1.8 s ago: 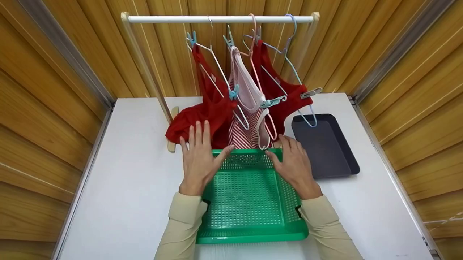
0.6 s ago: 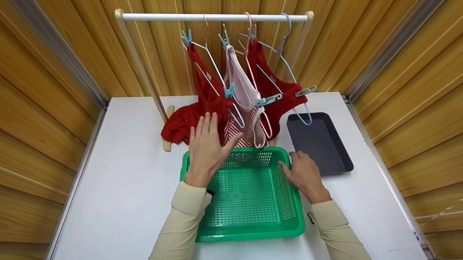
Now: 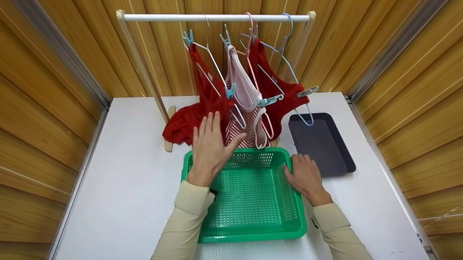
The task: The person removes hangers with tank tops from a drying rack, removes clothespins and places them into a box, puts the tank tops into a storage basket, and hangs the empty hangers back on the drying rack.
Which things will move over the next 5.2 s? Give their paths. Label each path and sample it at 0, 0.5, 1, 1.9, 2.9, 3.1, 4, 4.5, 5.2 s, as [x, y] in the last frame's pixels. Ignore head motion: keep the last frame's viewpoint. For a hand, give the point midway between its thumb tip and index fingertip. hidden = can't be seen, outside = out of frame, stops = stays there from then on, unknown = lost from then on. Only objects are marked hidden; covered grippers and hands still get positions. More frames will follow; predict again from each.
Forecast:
white wire hanger: [216, 79] [216, 79] [216, 79] [201, 78] [178, 75] [174, 75] [159, 68] [162, 65] [162, 71]
red tank top: [205, 108] [205, 108] [205, 108] [196, 112] [198, 107] [196, 106] [188, 103] stops
blue clothespin: [189, 38] [189, 38] [189, 38] [187, 38] [182, 37] [181, 37] [177, 37] [187, 34] [196, 39]
blue clothespin: [231, 92] [231, 92] [231, 92] [207, 97] [174, 98] [170, 98] [145, 95] [144, 92] [137, 103]
left hand: [235, 126] [235, 119] [239, 120] [220, 118] [186, 115] [181, 114] [154, 111] [153, 109] [145, 117]

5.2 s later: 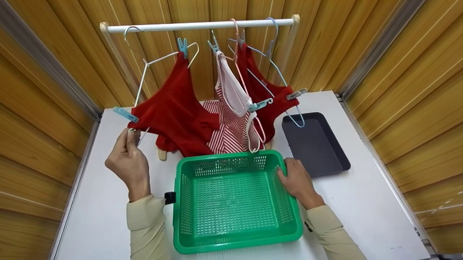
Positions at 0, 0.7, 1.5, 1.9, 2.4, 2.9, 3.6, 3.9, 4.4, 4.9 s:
white wire hanger: [150, 81] [149, 92] [156, 105] [157, 114] [166, 125] [171, 133] [172, 142] [183, 144] [200, 147] [213, 150]
red tank top: [177, 113] [177, 121] [180, 129] [180, 133] [181, 137] [187, 139] [189, 145] [192, 146] [199, 146] [204, 145]
blue clothespin: [183, 47] [186, 61] [197, 79] [201, 91] [214, 109] [221, 121] [223, 133] [235, 139] [250, 146] [261, 152]
blue clothespin: [126, 115] [120, 127] [123, 138] [120, 146] [127, 152] [131, 158] [131, 166] [142, 165] [157, 163] [169, 162]
left hand: [135, 128] [129, 140] [128, 152] [126, 160] [132, 166] [136, 172] [136, 180] [145, 178] [158, 175] [169, 173]

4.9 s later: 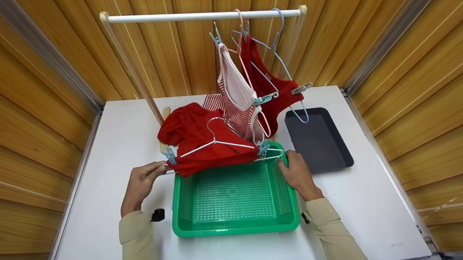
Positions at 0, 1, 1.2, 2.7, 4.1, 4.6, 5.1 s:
white wire hanger: [215, 144] [228, 147] [228, 147] stops
blue clothespin: [263, 147] [273, 152] stops
blue clothespin: [171, 155] [182, 155] stops
left hand: [171, 167] [182, 165] [182, 165] [185, 167] [182, 166] stops
right hand: [285, 161] [286, 160] [285, 160] [283, 152] [279, 154] stops

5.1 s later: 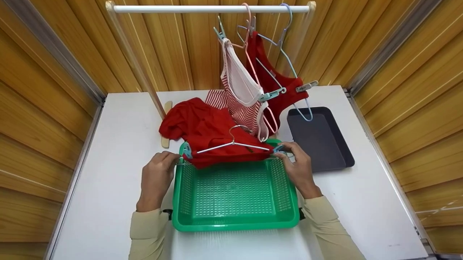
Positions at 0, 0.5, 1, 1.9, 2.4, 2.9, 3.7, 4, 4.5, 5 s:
blue clothespin: [279, 149] [278, 149] [279, 148] [280, 149] [296, 141] [305, 139] [312, 136] [314, 137] [320, 142] [318, 146]
right hand: [280, 152] [280, 151] [281, 152] [287, 150] [304, 142] [313, 139] [318, 138] [320, 138] [320, 143] [319, 148]

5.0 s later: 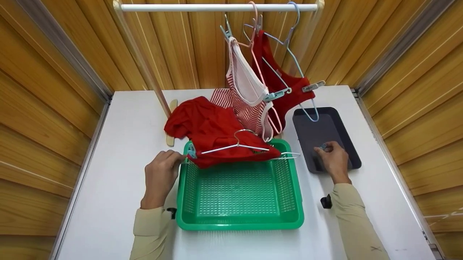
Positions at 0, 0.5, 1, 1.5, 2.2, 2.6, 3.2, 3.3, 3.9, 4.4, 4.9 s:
blue clothespin: [323, 147] [321, 152] [320, 152] [318, 154] stops
right hand: [325, 149] [323, 153] [322, 155] [321, 157] [321, 156] [322, 147] [311, 139] [309, 139] [291, 147] [271, 156] [254, 162]

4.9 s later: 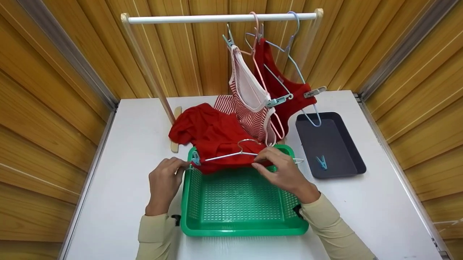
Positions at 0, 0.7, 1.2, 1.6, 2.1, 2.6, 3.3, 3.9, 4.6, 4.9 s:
right hand: [258, 167] [239, 172] [225, 172] [212, 166] [203, 162] [198, 163] stops

